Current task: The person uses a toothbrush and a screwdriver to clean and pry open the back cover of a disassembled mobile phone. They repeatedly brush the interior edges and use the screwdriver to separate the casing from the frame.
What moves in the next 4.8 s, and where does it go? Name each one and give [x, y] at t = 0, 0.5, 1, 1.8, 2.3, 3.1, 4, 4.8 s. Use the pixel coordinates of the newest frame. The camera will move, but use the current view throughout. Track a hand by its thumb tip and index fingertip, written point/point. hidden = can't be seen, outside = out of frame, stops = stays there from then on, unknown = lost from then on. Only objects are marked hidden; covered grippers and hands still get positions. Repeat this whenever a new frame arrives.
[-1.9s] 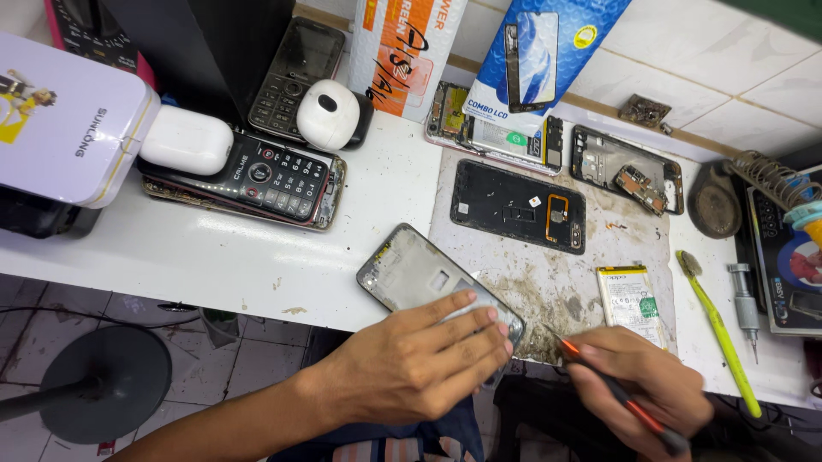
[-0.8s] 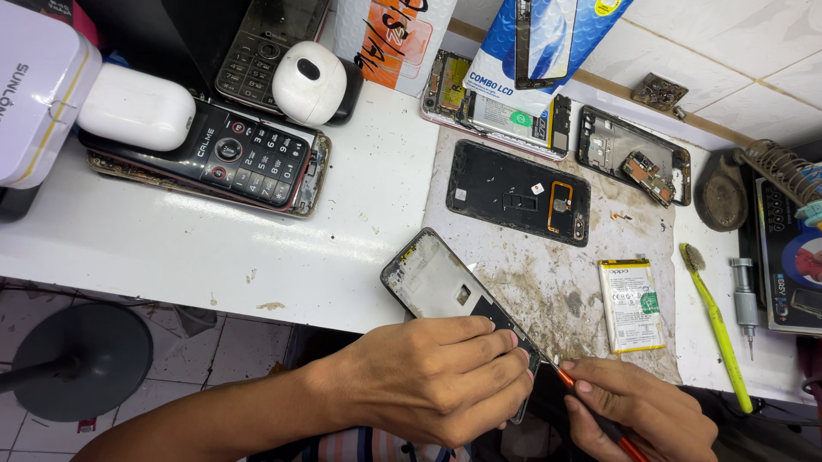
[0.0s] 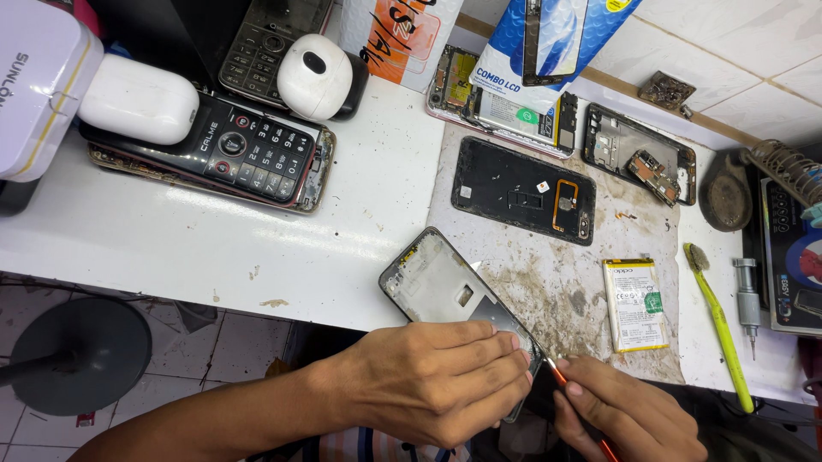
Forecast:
orange and black screwdriver: [587, 421] [599, 425] [600, 420] [588, 402] [585, 399] [574, 394] [537, 334] [558, 342]
right hand: [555, 382]/[569, 377] [567, 390]/[574, 381] [562, 383]/[572, 376] [548, 371]/[558, 364] [542, 356]/[559, 357] [528, 338]/[545, 343] [505, 313]/[521, 306] [525, 310]/[540, 313]

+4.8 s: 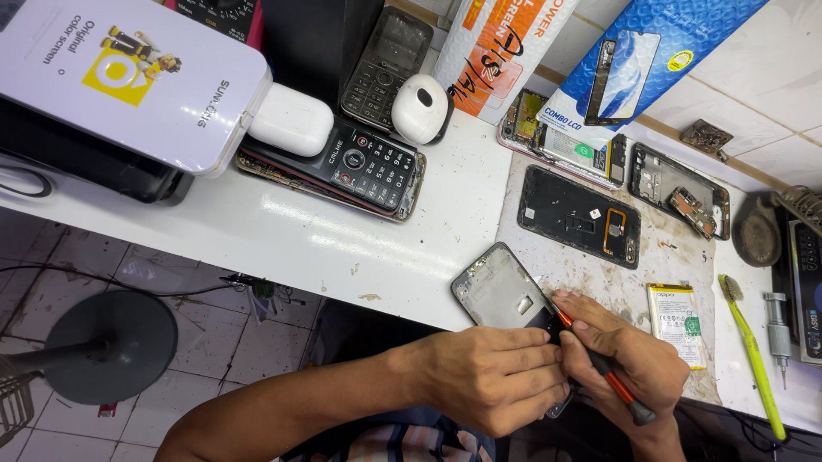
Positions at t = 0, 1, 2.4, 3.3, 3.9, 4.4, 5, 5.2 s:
orange and black screwdriver: [597, 357] [576, 345] [585, 345] [562, 314] [570, 305] [572, 293] [570, 295] [565, 285]
right hand: [566, 325]/[580, 329] [546, 312]/[566, 318] [548, 309]/[564, 317] [538, 299]/[553, 290] [534, 283]/[549, 279] [532, 271]/[550, 269] stops

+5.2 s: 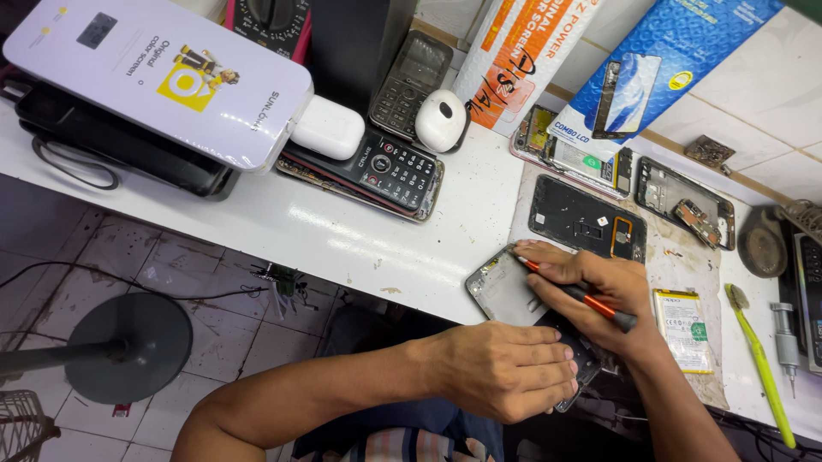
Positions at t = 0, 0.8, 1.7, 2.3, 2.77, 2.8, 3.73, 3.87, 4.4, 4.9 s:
grey phone mid-frame: [532, 321] [523, 319] [521, 328] [521, 327] [522, 329] [525, 328] [530, 325] [523, 321] [537, 338] [551, 357]
orange and black screwdriver: [574, 291] [593, 343] [781, 461] [732, 443] outside outside [650, 418] [599, 360] [717, 431] [670, 387]
lime green toothbrush: [762, 363] [762, 363] [762, 363] [682, 367] [608, 381] [622, 395] [604, 353] [567, 308] [672, 409] [636, 385]
right hand: [539, 283]/[555, 279] [560, 318]/[575, 317] [752, 405]/[745, 394] [704, 404]/[709, 397] [617, 390]/[628, 390] [620, 390]/[631, 390] [587, 337]/[604, 342] [571, 317]/[587, 324] [672, 417]/[676, 415] [632, 376]/[641, 369]

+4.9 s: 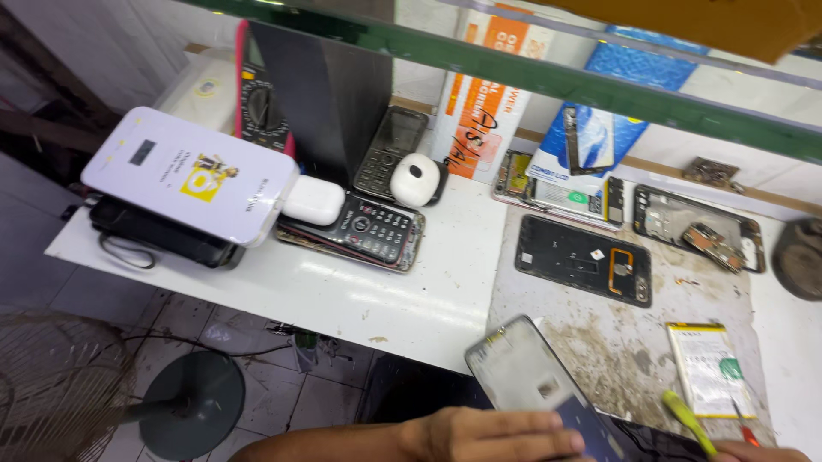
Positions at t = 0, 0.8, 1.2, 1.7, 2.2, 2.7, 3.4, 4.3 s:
grey phone mid-frame: [550, 400] [539, 387] [550, 380] [553, 378] [549, 380] [538, 380] [537, 382] [543, 377]
orange and black screwdriver: [750, 439] outside outside outside outside outside [660, 456] [623, 403]
lime green toothbrush: [700, 436] [648, 421] [793, 405] [768, 360] stops
left hand: outside [568, 446]/[584, 416] [589, 443]/[594, 406] [592, 421]/[566, 420] [588, 418]/[564, 417] [578, 421]/[557, 421] [578, 434]/[559, 422] [572, 441]/[554, 426]
right hand: [699, 425]/[710, 416] [640, 433]/[657, 437] [794, 427]/[816, 422] outside outside [617, 454]/[636, 447] [598, 414]/[612, 403] [588, 400]/[595, 383]

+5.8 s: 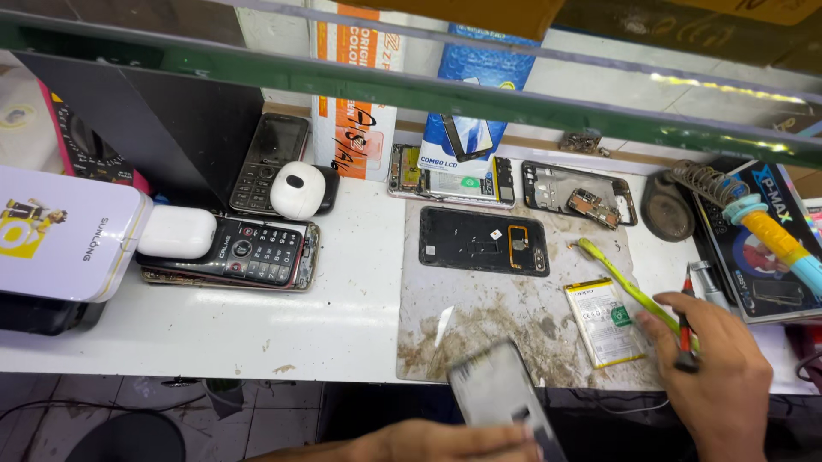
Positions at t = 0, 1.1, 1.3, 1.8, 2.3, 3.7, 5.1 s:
grey phone mid-frame: [509, 411] [490, 376] [499, 380] [494, 385] [454, 410] [459, 367] [442, 360]
orange and black screwdriver: [686, 323] [556, 387] outside [777, 449] [712, 362] [634, 427] [584, 397]
lime green toothbrush: [638, 295] [508, 336] [608, 419] [710, 447] [644, 295] [652, 302] [652, 302]
left hand: [529, 452]/[527, 443] [519, 419]/[501, 413] [526, 412]/[506, 411] [525, 412]/[502, 414] [474, 415]/[489, 412] [496, 432]/[493, 373] [517, 421]/[482, 325]
right hand: [655, 323]/[672, 312] [583, 415]/[566, 388] [644, 444]/[619, 408] [701, 452]/[714, 429] [671, 354]/[680, 342] [605, 413]/[604, 387] [548, 366]/[558, 359]

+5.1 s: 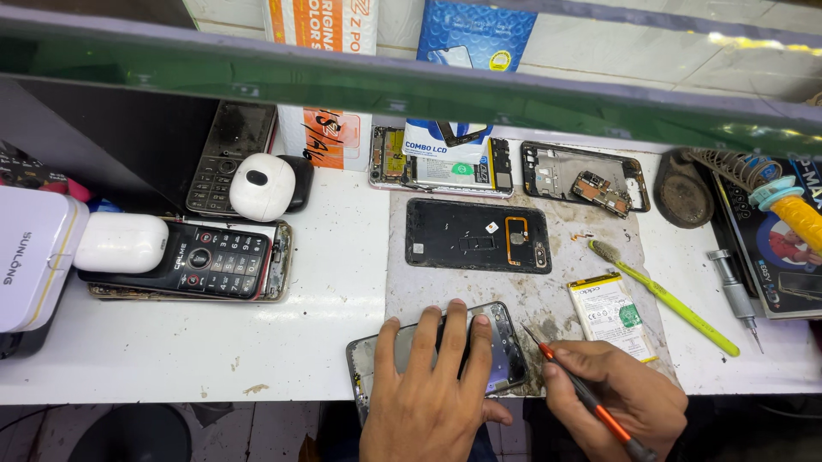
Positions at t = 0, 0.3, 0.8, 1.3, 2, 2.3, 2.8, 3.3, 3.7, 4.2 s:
orange and black screwdriver: [588, 398] [563, 379] [572, 366] [621, 396] [583, 396] [591, 386] [559, 367] [709, 342] [643, 434] [611, 409]
lime green toothbrush: [667, 298] [667, 298] [667, 298] [667, 298] [667, 298] [667, 298] [667, 298] [661, 287] [576, 364] [554, 336]
left hand: [517, 424]/[479, 323] [518, 420]/[480, 324] [519, 420]/[482, 323] [521, 420]/[483, 317] [510, 412]/[482, 327] [508, 410]/[482, 325] [512, 410]/[481, 325] [520, 409]/[482, 327] stops
right hand: [550, 365]/[560, 357] [524, 349]/[542, 341] [531, 342]/[541, 336] [569, 361]/[576, 354] [541, 363]/[553, 355] [550, 359]/[559, 342] [525, 337]/[535, 319] [669, 304]/[693, 294] [615, 375]/[618, 359] [601, 395]/[590, 360]

